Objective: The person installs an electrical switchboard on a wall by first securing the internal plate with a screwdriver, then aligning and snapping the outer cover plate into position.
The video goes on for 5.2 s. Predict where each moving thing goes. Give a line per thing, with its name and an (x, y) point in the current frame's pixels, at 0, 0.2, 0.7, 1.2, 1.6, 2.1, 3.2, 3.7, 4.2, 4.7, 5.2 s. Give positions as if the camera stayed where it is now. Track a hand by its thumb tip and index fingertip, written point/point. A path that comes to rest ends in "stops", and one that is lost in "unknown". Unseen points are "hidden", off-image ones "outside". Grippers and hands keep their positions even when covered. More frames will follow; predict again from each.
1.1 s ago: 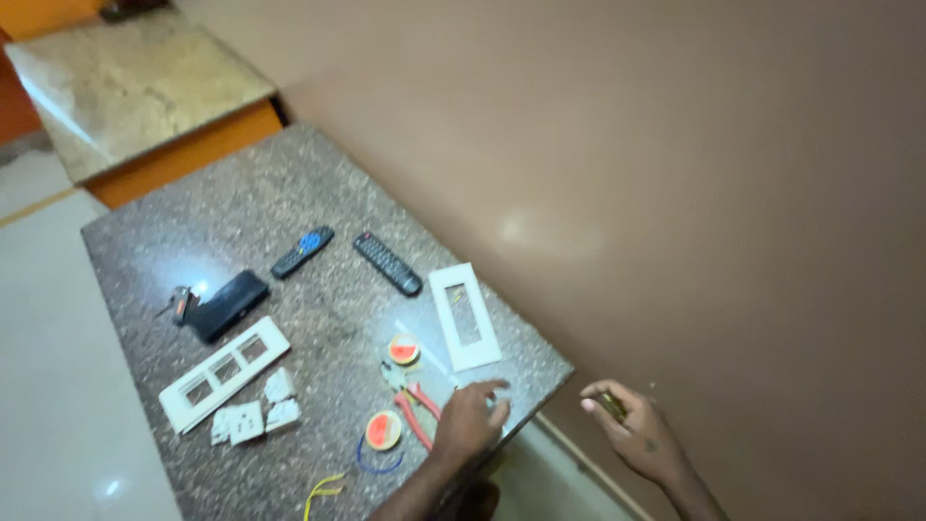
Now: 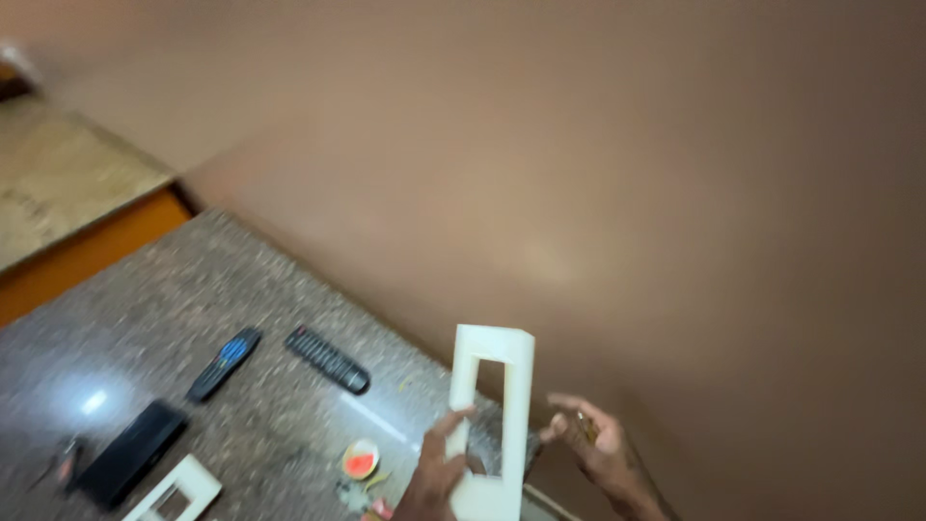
white switchboard cover plate: (489, 423) (526, 443) (888, 237) outside outside outside outside outside outside outside outside
yellow-handled screwdriver: (586, 427) (599, 412) outside outside outside hidden outside outside outside outside outside
left hand: (488, 461)/(454, 437) (498, 424)/(475, 403) (711, 193)/(703, 147) outside outside outside outside outside outside outside outside
right hand: (557, 422)/(553, 420) (579, 397)/(558, 379) outside outside outside outside outside outside outside outside outside

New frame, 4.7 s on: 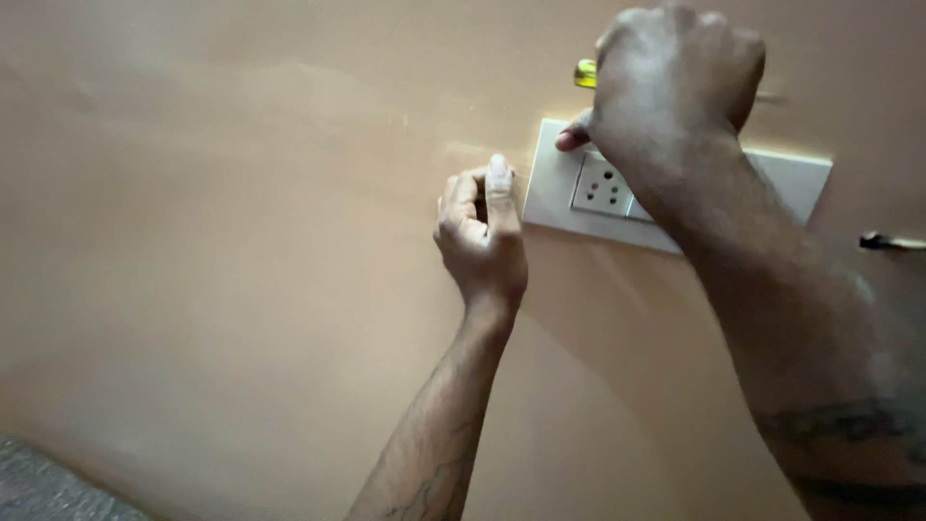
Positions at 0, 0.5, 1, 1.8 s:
white switchboard cover plate: (673, 191) (676, 206) (668, 216) hidden
yellow-handled screwdriver: (590, 74) (550, 199) (663, 335) outside
left hand: (499, 167)/(505, 187) (468, 174)/(498, 188) (545, 217)/(529, 214) outside
right hand: (577, 155)/(643, 101) (540, 226)/(575, 213) (630, 308)/(690, 234) outside

